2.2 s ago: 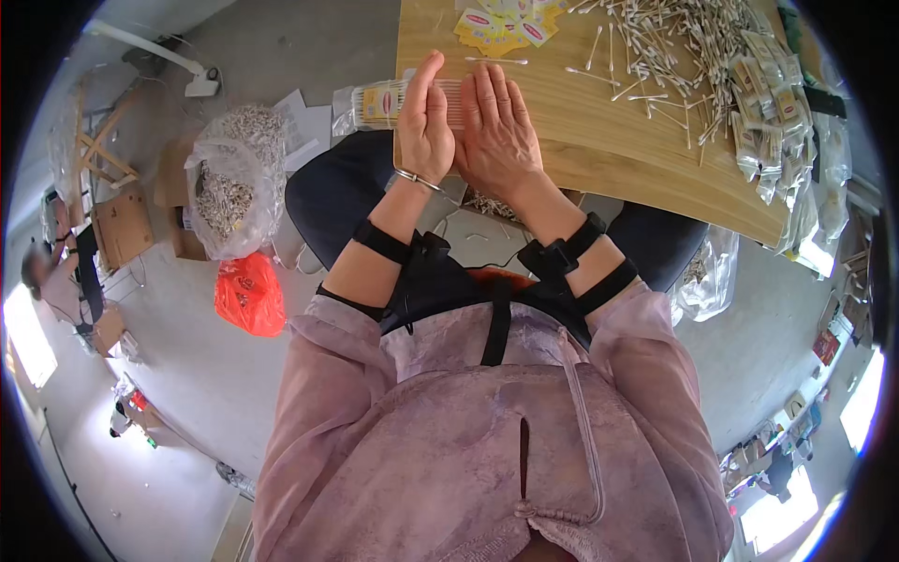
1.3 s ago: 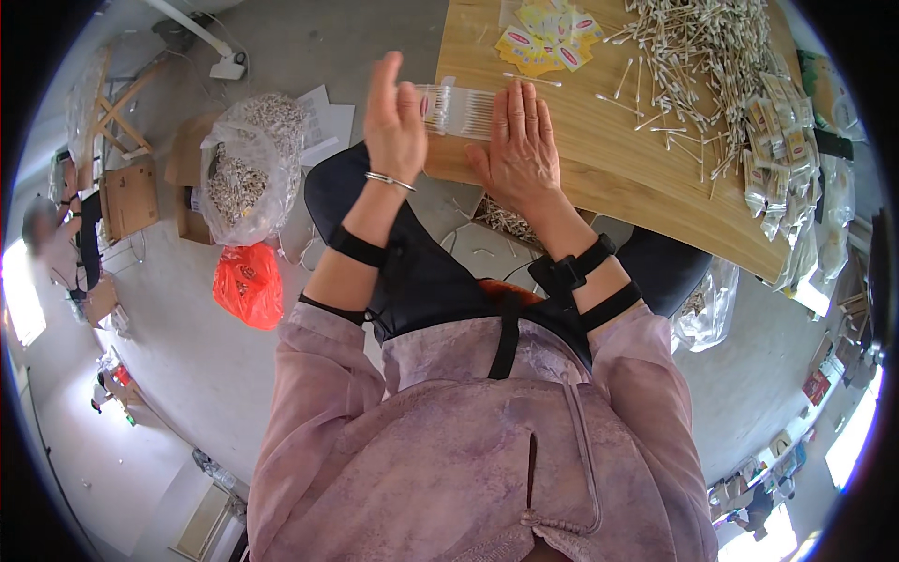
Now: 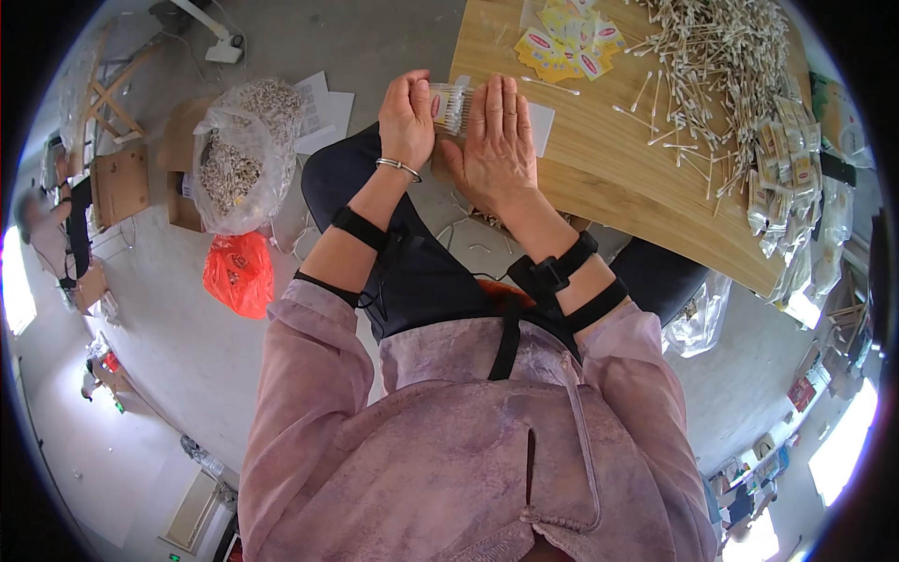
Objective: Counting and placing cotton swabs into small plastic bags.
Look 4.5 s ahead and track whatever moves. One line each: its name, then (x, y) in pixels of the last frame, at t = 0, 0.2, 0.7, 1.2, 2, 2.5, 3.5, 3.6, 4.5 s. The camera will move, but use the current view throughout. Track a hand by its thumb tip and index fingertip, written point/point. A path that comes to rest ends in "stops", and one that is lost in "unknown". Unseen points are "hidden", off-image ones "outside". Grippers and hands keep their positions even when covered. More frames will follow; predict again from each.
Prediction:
bunch of aligned cotton swabs: (461, 110) (480, 114) (463, 114) (459, 111) (458, 111) (463, 111) (452, 107) stops
left hand: (422, 82)/(423, 77) (419, 83)/(425, 77) (422, 86)/(429, 81) (418, 81)/(422, 73) (452, 85)/(446, 85) (427, 76)/(425, 85) (438, 102)/(428, 104) (438, 104)/(430, 103) (436, 89)/(423, 88)
right hand: (448, 142)/(488, 87) (495, 110)/(529, 72) (487, 110)/(502, 67) (476, 110)/(492, 66) (476, 99)/(484, 64) (486, 90)/(480, 64) (487, 86)/(482, 59) (479, 88)/(475, 61) (483, 86)/(473, 61)

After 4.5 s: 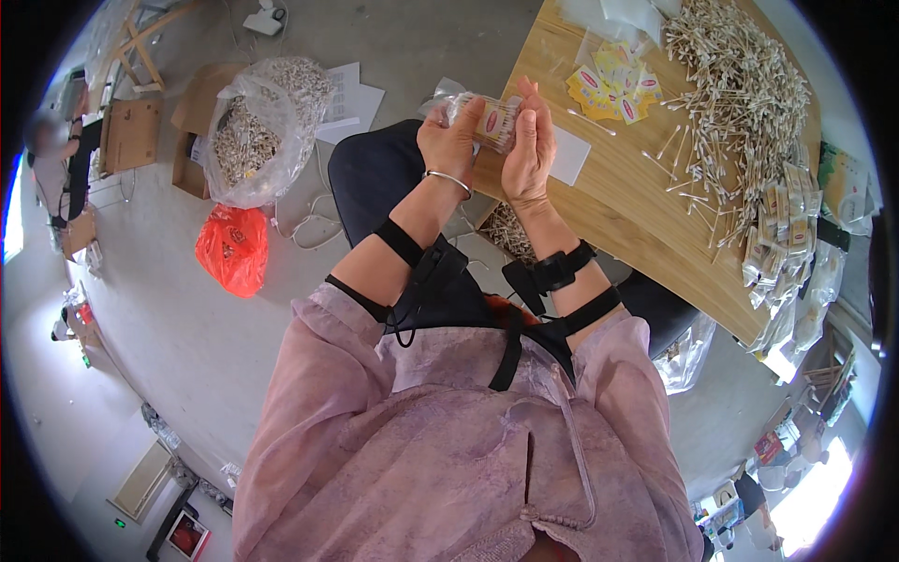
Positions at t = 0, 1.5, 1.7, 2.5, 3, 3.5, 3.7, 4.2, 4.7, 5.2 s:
small clear swab bag with yellow label: (485, 119) (489, 123) (489, 123) (486, 122) (473, 119) (467, 111) stops
single wooden cotton swab: (591, 122) (591, 122) (591, 122) (591, 122) (580, 117) (592, 158) (635, 170) stops
pair of wooden cotton swabs: (674, 145) (674, 145) (674, 145) (674, 145) (674, 145) (674, 145) (674, 145) (670, 142) (638, 145) (638, 145)
left hand: (481, 102)/(465, 99) (471, 86)/(479, 98) (473, 85)/(478, 99) (470, 85)/(468, 94) (459, 76)/(452, 76) (562, 160)/(568, 142) (558, 160)/(565, 141) stops
right hand: (529, 109)/(522, 83) (536, 122)/(535, 93) (537, 120)/(535, 91) (540, 120)/(538, 91) (564, 126)/(579, 102) (592, 168)/(598, 167) (629, 177)/(636, 174) (641, 141)/(656, 144) (673, 151)/(677, 152) (645, 165)/(648, 153)

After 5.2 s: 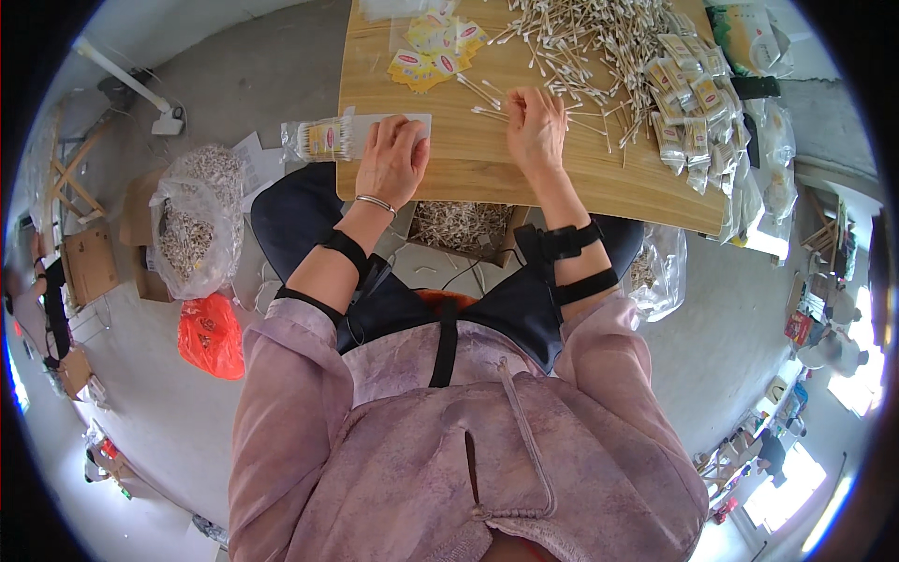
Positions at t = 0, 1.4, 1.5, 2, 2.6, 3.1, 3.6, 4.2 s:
small clear swab bag with yellow label: (319, 139) (319, 139) (319, 139) (319, 139) (319, 139) (332, 140) (337, 140) (323, 140)
left hand: (423, 144)/(421, 128) (424, 140)/(423, 126) (426, 140)/(424, 127) (437, 143)/(433, 134) (382, 130)/(375, 111) (303, 118)/(313, 122) (320, 120)/(334, 133) (308, 119)/(320, 135)
right hand: (513, 108)/(512, 96) (497, 154)/(490, 150) (470, 185)/(464, 182) (521, 126)/(522, 119) (456, 131)/(457, 110) (364, 118)/(362, 95) (364, 119)/(362, 95) (357, 116)/(356, 91)

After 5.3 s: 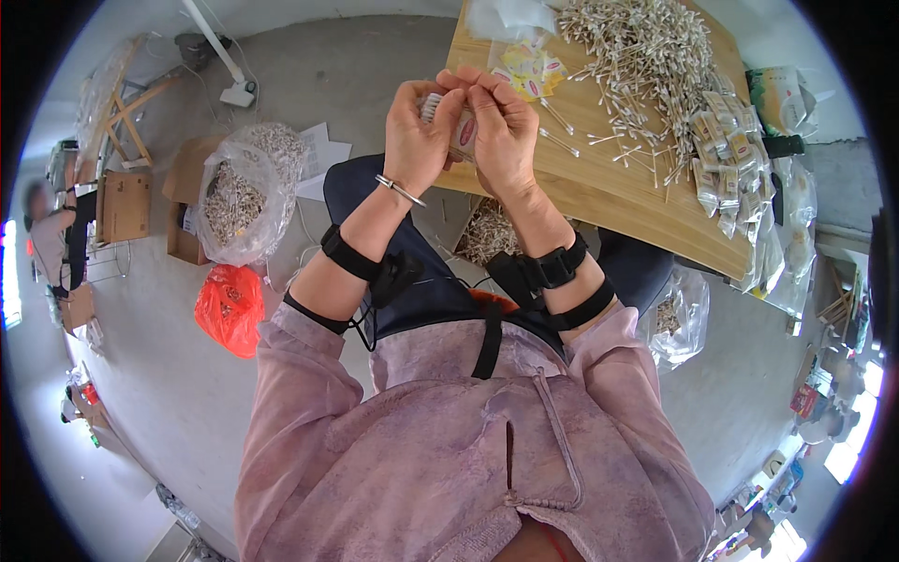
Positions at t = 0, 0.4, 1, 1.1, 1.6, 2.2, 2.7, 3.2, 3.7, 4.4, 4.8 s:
small clear swab bag with yellow label: (454, 124) (458, 103) (470, 87) (456, 83) (476, 92) (425, 64) (411, 75) (403, 81) (409, 75) (403, 76) (389, 75)
left hand: (464, 94)/(450, 102) (473, 83)/(475, 78) (485, 70)/(494, 67) (465, 59)/(479, 59) (499, 70)/(527, 70) (438, 43)/(458, 43) (409, 52)/(441, 47) (413, 59)/(440, 56) (413, 51)/(438, 50) (402, 51)/(429, 51) (386, 53)/(412, 48)
right hand: (473, 87)/(457, 75) (504, 77)/(493, 52) (563, 65)/(510, 38) (576, 72)/(533, 38) (570, 68)/(550, 30) (558, 69)/(544, 55) (466, 74)/(472, 73) (455, 83)/(465, 78) (475, 70)/(471, 73) (457, 83)/(455, 80) (446, 82)/(448, 81)

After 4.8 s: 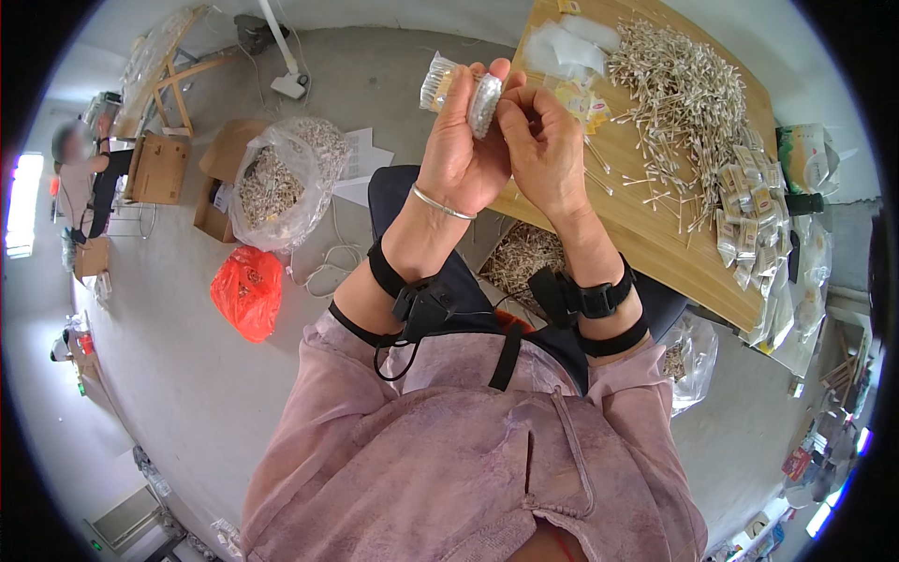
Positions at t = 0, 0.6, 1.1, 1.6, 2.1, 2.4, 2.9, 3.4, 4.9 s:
small clear swab bag with yellow label: (459, 93) (467, 89) (472, 99) stops
left hand: (455, 72)/(480, 72) (460, 73)/(488, 77) (470, 77)/(495, 81) (473, 71)/(497, 75) stops
right hand: (505, 108)/(506, 107) (516, 113)/(513, 114) (518, 130)/(518, 127) (516, 127)/(517, 129) (514, 134)/(511, 135) (516, 131)/(515, 136) (505, 142)/(507, 143) (511, 136)/(510, 138) (515, 126)/(512, 136)

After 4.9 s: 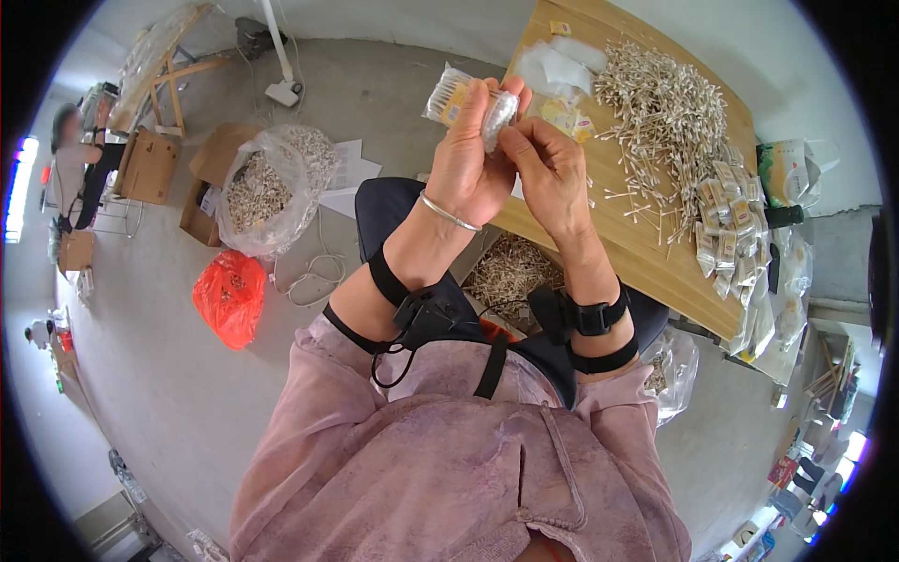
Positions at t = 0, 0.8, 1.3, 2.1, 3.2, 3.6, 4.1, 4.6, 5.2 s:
small clear swab bag with yellow label: (469, 105) (460, 107) (463, 110) (455, 112) (452, 107) (464, 117) (518, 132) (536, 168) (534, 189)
left hand: (471, 83)/(492, 88) (467, 92)/(484, 93) (470, 88)/(490, 95) (452, 89)/(471, 93) (464, 93)/(484, 94) (484, 102)/(497, 99) (513, 125)/(487, 102) (531, 183)/(524, 168) (537, 202)/(536, 187)
right hand: (504, 135)/(501, 145) (511, 125)/(511, 127) (518, 118)/(517, 119) (493, 142)/(493, 149) (493, 126)/(497, 133) (511, 117)/(505, 119) (550, 121)/(552, 123) (538, 179)/(541, 158) (543, 196)/(542, 186)

